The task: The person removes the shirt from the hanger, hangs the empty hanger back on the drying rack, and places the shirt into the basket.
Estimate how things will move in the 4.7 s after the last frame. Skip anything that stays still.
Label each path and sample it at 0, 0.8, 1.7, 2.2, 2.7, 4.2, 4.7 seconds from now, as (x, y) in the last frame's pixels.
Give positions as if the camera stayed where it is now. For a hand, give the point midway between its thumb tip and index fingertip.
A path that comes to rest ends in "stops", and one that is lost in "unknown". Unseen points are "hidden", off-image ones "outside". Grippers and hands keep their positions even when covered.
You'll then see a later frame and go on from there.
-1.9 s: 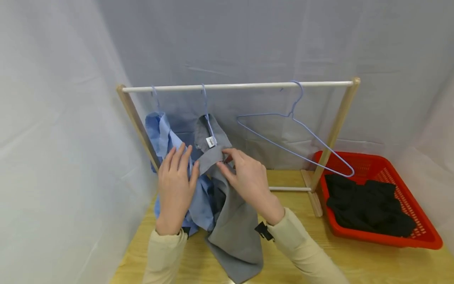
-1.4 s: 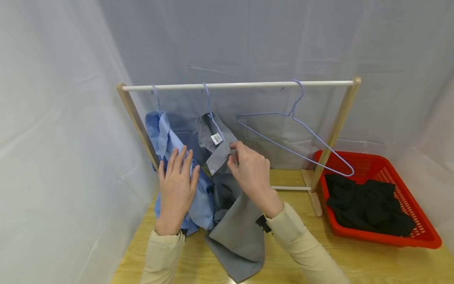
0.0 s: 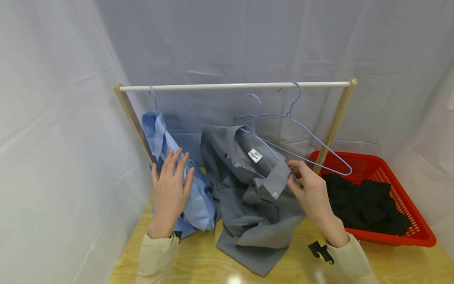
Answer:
gray collared shirt: (252, 199) (264, 215) (276, 222) (278, 226) (278, 231) (288, 236) (289, 236)
light blue wire hanger: (255, 137) (271, 168) (280, 178) (279, 182) (280, 186) (286, 189) (291, 187)
left hand: (187, 161) (192, 162) (234, 175) (234, 185) (237, 192) (260, 191) (246, 192)
right hand: (283, 169) (302, 194) (314, 203) (314, 202) (307, 200) (310, 198) (319, 196)

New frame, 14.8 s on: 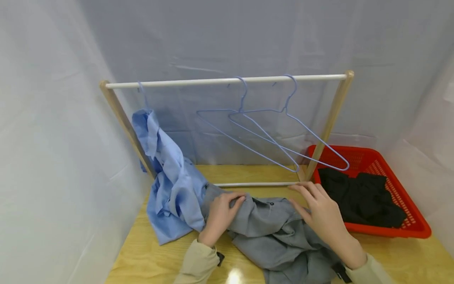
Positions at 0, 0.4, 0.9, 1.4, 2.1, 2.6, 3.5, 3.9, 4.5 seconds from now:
gray collared shirt: (275, 234) (272, 234) (277, 239) (270, 234) (272, 236) (271, 235) (311, 216) (357, 209) hidden
left hand: (240, 194) (249, 207) (263, 214) (234, 196) (263, 231) (260, 228) (295, 208) (338, 199) unknown
right hand: (281, 192) (288, 236) (283, 241) (293, 244) (273, 227) (273, 229) (320, 214) (365, 211) unknown

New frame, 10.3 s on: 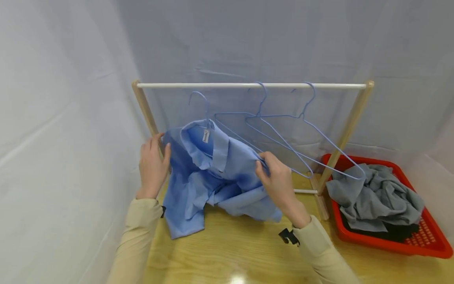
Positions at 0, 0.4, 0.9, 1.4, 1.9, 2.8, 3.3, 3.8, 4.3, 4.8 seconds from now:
light blue collared shirt: (216, 175) (223, 184) (229, 188) (244, 196) (252, 206) (251, 214) (247, 217) (250, 213) stops
light blue wire hanger: (209, 128) (219, 142) (233, 145) (252, 158) (268, 174) (264, 185) (247, 188) (235, 184) (248, 187) (241, 188)
left hand: (164, 140) (176, 152) (180, 162) (188, 178) (195, 197) (212, 202) (232, 193) (223, 188) (232, 193) (225, 193)
right hand: (251, 159) (263, 169) (276, 172) (298, 183) (313, 198) (309, 207) (294, 209) (312, 202) (284, 194) (301, 200)

